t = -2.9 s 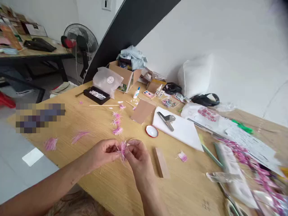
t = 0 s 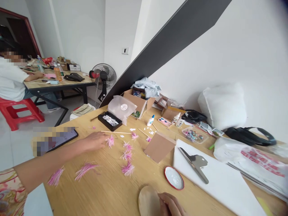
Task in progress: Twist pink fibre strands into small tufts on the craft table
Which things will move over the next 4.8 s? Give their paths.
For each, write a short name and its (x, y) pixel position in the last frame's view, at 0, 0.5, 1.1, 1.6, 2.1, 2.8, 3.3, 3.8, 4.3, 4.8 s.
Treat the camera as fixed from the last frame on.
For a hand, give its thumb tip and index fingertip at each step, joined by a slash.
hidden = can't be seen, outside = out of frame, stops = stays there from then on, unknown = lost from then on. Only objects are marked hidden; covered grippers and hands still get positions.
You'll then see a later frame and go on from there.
thin binding wire: hidden hidden hidden hidden hidden hidden hidden hidden (90, 144) (116, 173)
left hand: (110, 135)/(111, 132) (90, 135)/(98, 137) (51, 163)/(59, 161) (43, 174)/(52, 173) (47, 170)/(55, 170) (47, 174)/(54, 175) (46, 176)/(54, 177) (42, 172)/(50, 173) (43, 162)/(52, 161) (126, 185)/(119, 196)

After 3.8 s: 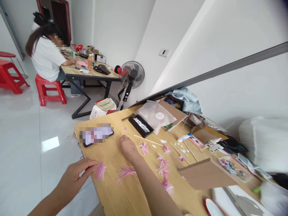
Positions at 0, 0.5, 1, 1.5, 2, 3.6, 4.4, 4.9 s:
thin binding wire: hidden (144, 153) (192, 205) outside outside hidden hidden hidden
left hand: (95, 166)/(99, 168) (105, 160)/(108, 159) outside outside outside unknown
right hand: (117, 145)/(118, 140) (150, 159)/(146, 165) outside outside outside unknown

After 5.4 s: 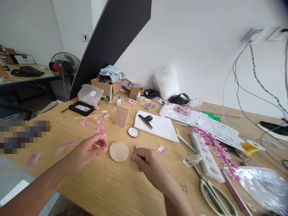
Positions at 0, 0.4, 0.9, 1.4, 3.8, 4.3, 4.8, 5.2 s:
thin binding wire: (128, 157) (121, 161) (124, 155) (121, 156) hidden hidden hidden (97, 155)
left hand: (108, 148)/(108, 148) (118, 162)/(120, 167) (115, 157)/(109, 167) (119, 155)/(111, 168) (106, 166)/(105, 173) (102, 169)/(103, 176) (89, 159)/(84, 169) (86, 148)/(84, 153)
right hand: (132, 156)/(135, 167) (122, 157)/(122, 168) (135, 148)/(136, 158) (128, 155)/(126, 150) unknown

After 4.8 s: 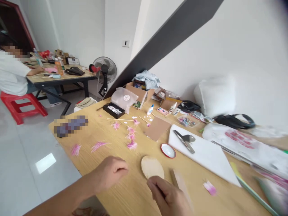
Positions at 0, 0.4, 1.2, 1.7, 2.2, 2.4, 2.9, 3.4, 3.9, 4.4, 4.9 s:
thin binding wire: hidden (138, 170) (142, 175) (147, 176) (134, 179) (130, 178) (125, 179) (121, 179) (118, 180) (119, 182) (130, 184)
left hand: (127, 170)/(122, 180) (128, 159)/(125, 163) (132, 170)/(124, 173) (131, 167)/(135, 165) (126, 176)/(128, 180) (122, 173)/(121, 176) (114, 175)/(116, 181) (115, 173)/(116, 180) (117, 176)/(117, 178) (122, 178)/(121, 178) (128, 182)/(126, 183)
right hand: (149, 181)/(153, 197) (153, 174)/(153, 186) (159, 179)/(158, 190) (153, 178)/(154, 195) (146, 180)/(141, 191) (144, 183)/(139, 192) (141, 192)/(136, 201) (149, 189)/(145, 196) (153, 181)/(148, 186) (154, 206)/(153, 193) (139, 188)/(140, 194)

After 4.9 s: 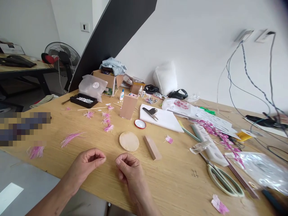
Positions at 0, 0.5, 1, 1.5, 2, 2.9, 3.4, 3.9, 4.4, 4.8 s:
thin binding wire: (108, 159) (98, 162) hidden hidden hidden hidden hidden hidden hidden hidden
a few loose pale pink fibre strands: hidden hidden hidden hidden hidden hidden hidden (69, 135) (68, 136) (74, 128)
left hand: (106, 158)/(105, 161) (99, 156)/(97, 162) (94, 169)/(92, 178) (92, 168)/(86, 177) (94, 169)/(84, 176) (96, 172)/(79, 168) stops
right hand: (116, 158)/(118, 164) (129, 168)/(129, 175) (135, 151)/(136, 154) (91, 130)/(86, 135) (93, 130)/(90, 134) (83, 130)/(80, 132) (83, 130)/(81, 133) (79, 131)/(76, 133) (78, 131)/(76, 135) (82, 127)/(80, 129)

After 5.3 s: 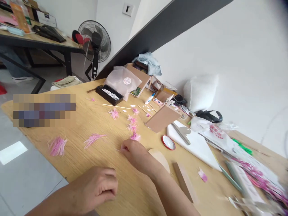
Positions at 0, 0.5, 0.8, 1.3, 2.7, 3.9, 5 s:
right hand: (127, 150)/(127, 155) (135, 153)/(133, 157) (128, 148)/(126, 153) (130, 145)/(127, 151) (140, 146)/(139, 152) (129, 140)/(128, 145) (122, 144)/(121, 149)

